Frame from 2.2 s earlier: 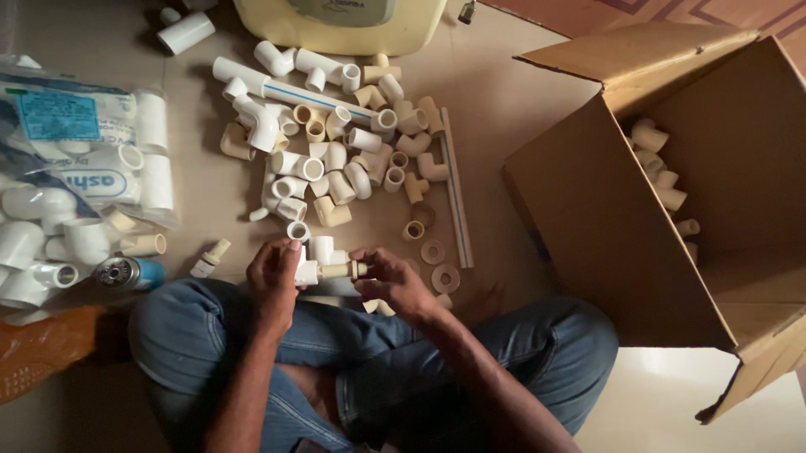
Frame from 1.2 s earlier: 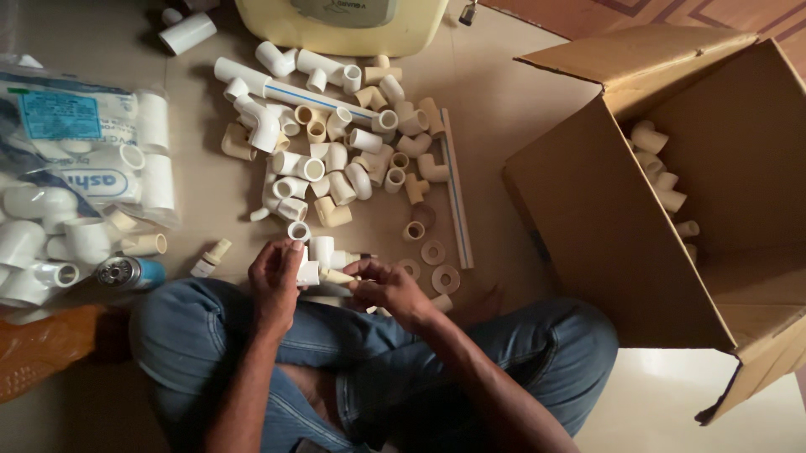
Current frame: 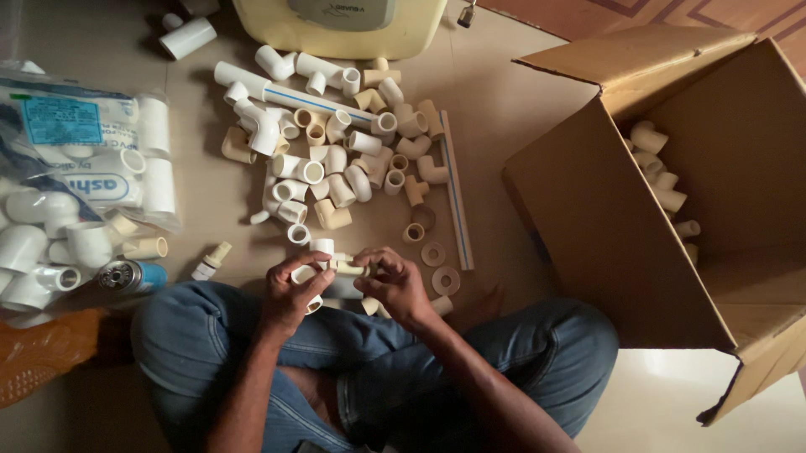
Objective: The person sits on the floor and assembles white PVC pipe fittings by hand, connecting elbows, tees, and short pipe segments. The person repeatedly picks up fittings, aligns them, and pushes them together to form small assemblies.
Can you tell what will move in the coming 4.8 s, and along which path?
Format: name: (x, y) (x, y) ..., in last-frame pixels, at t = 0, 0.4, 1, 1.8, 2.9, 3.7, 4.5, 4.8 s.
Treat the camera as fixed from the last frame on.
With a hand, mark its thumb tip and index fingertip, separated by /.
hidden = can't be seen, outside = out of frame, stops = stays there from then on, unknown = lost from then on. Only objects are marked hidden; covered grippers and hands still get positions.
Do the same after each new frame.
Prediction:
white PVC elbow: (306, 282) (305, 282) (305, 280) (307, 282) (309, 283) (300, 277) (324, 276) (329, 278)
left hand: (329, 275)/(330, 261) (329, 276)/(331, 262) (329, 278)/(331, 263) (332, 281)/(335, 264) (332, 284)/(336, 270) (314, 255)/(315, 243) (325, 263)/(327, 240) (334, 269)/(335, 241)
right hand: (357, 284)/(357, 267) (358, 281)/(357, 272) (359, 278)/(354, 267) (362, 274)/(369, 258) (361, 275)/(372, 263) (352, 279)/(360, 270) (339, 303)/(347, 268) (334, 297)/(338, 280)

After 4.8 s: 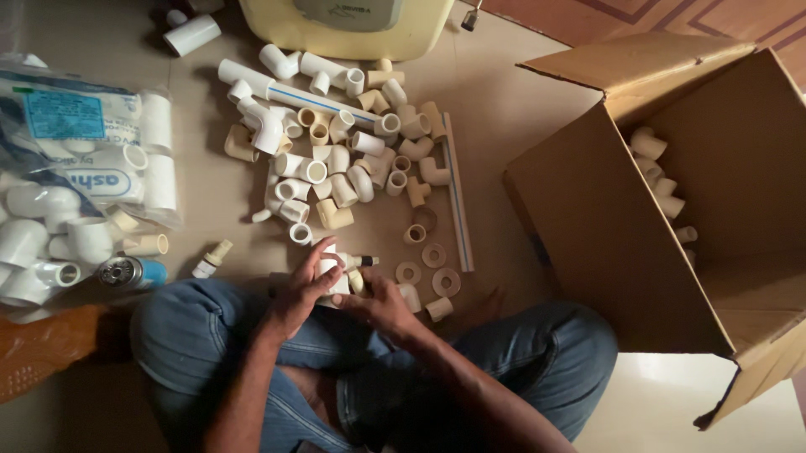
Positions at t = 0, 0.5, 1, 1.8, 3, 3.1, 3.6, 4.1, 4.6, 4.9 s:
white PVC elbow: (332, 279) (586, 163) (665, 175) stops
cream threaded plug: (356, 282) (553, 213) (422, 237) (378, 273) (367, 243) (367, 239) (355, 253) (349, 259) stops
white elbow with brass insert: (408, 297) (408, 297) (408, 297) (396, 298) (317, 258) (316, 259) (318, 251) (313, 250) stops
left hand: (337, 270)/(337, 242) (333, 264)/(336, 246) (343, 269)/(344, 252) (361, 291)/(361, 273) (331, 268)/(313, 250) (330, 268)/(315, 251) (328, 264)/(324, 246) (323, 261)/(314, 235) stops
right hand: (337, 298)/(340, 282) (548, 202)/(539, 183) (413, 253)/(416, 240) (390, 289)/(387, 277) (375, 262)/(378, 239) (376, 262)/(380, 241) (374, 267)/(370, 253) (368, 273)/(358, 260) (362, 276)/(356, 259) (360, 277)/(358, 252)

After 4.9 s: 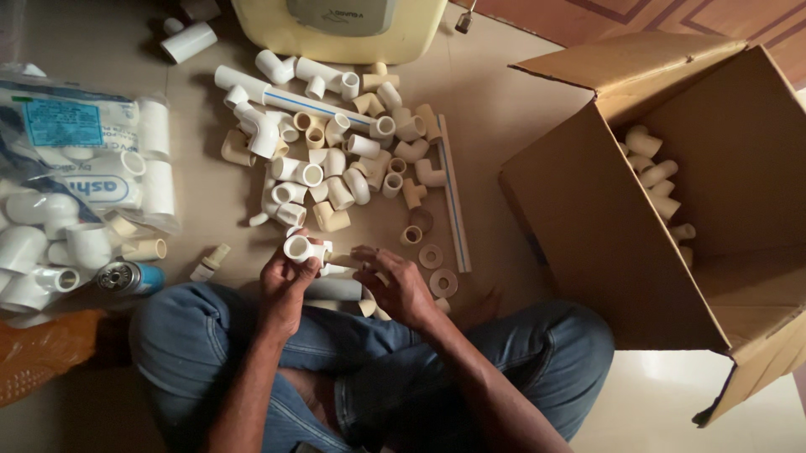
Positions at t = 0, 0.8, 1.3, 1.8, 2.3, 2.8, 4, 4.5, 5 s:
left hand: (315, 260)/(307, 233) (325, 265)/(320, 245) (319, 259)/(318, 247) (322, 264)/(319, 244) (316, 260)/(308, 238) (318, 260)/(311, 239) (320, 260)/(313, 241) (320, 262)/(313, 242) (322, 262)/(319, 247)
right hand: (357, 277)/(355, 253) (375, 251)/(375, 264) (357, 276)/(364, 252) (364, 262)/(366, 267) (367, 267)/(370, 257) (365, 265)/(367, 263) (362, 269)/(364, 253) (361, 271)/(363, 262) (359, 266)/(362, 256)

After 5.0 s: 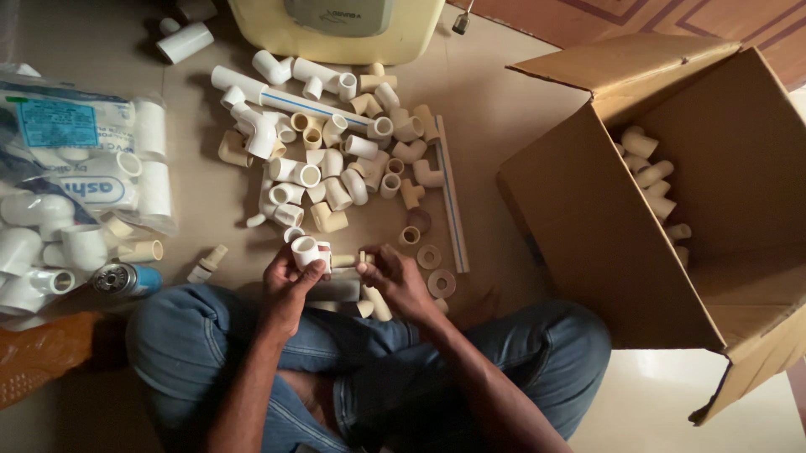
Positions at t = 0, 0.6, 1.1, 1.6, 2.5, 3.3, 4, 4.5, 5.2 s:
cream threaded plug: (350, 260) (352, 258) (356, 264) (350, 258) (355, 264) (433, 222) (693, 195) hidden hidden
white elbow with brass insert: (311, 254) (314, 255) (320, 260) (311, 253) (319, 255) (411, 224) (657, 190) hidden hidden
left hand: (320, 263)/(318, 248) (324, 264)/(323, 248) (332, 270)/(327, 248) (320, 258)/(321, 248) (326, 262)/(326, 249) (320, 254)/(321, 239) (321, 255)/(323, 242) (317, 254)/(317, 245) (338, 278)/(337, 254)
right hand: (358, 267)/(361, 256) (361, 266)/(362, 249) (367, 256)/(368, 276) (358, 270)/(363, 247) (363, 263)/(362, 270) (435, 230)/(433, 218) (685, 191)/(702, 188) (463, 225)/(460, 218) (433, 242)/(432, 234)

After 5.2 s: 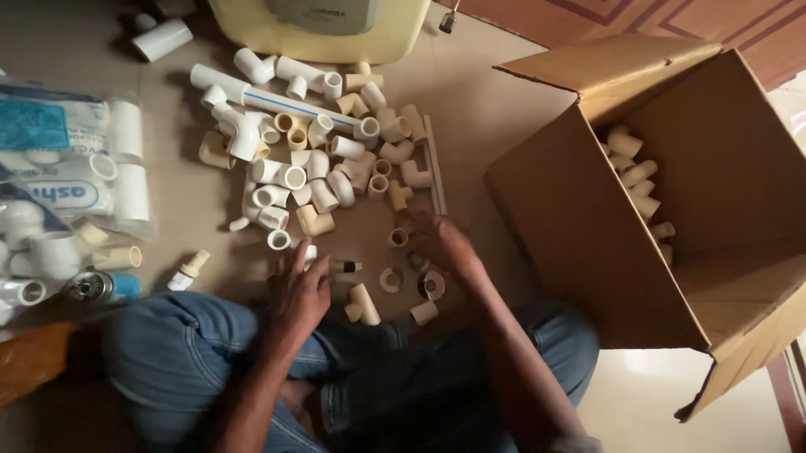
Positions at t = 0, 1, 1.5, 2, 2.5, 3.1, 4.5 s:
white elbow with black-banded plug: (316, 262) (320, 262) (308, 264) (295, 262) (298, 262) (304, 263) (307, 271)
beige PVC coupling: (399, 237) (387, 230) (383, 234) (377, 255) (369, 252) stops
white PVC coupling: (423, 312) (423, 312) (423, 312) (423, 312) (423, 312) (407, 310) (377, 254)
left hand: (327, 281)/(325, 257) (332, 274)/(321, 249) (288, 258)/(303, 257) (305, 259)/(310, 252) (300, 255)/(306, 244) (323, 270)/(311, 251) (328, 275)/(321, 262)
right hand: (423, 242)/(421, 233) (393, 243)/(391, 221) (394, 240)/(388, 223) (387, 263)/(388, 240) (425, 280)/(421, 272) (406, 314)/(396, 297) (388, 261)/(382, 238)

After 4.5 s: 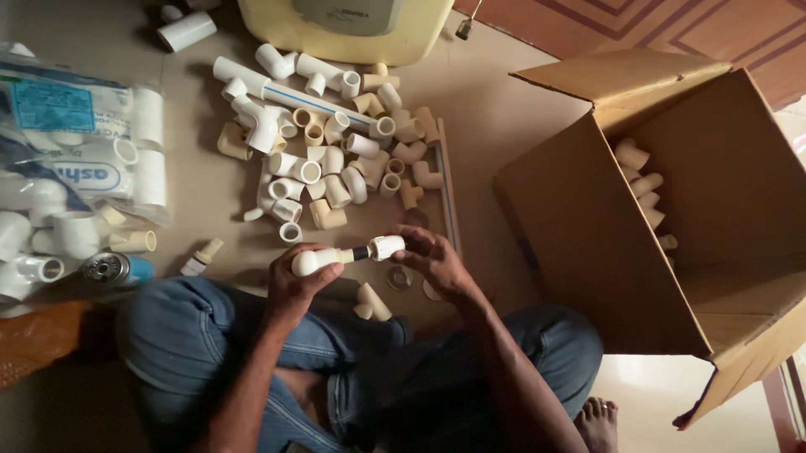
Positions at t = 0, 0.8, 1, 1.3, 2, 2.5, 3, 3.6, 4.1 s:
right hand: (396, 254)/(391, 232) (397, 262)/(389, 236) (395, 262)/(391, 239) (394, 259)/(388, 242) (408, 233)/(405, 273) (396, 252)/(392, 236) (395, 252)/(395, 242) (394, 259)/(392, 240) (398, 250)/(396, 241)

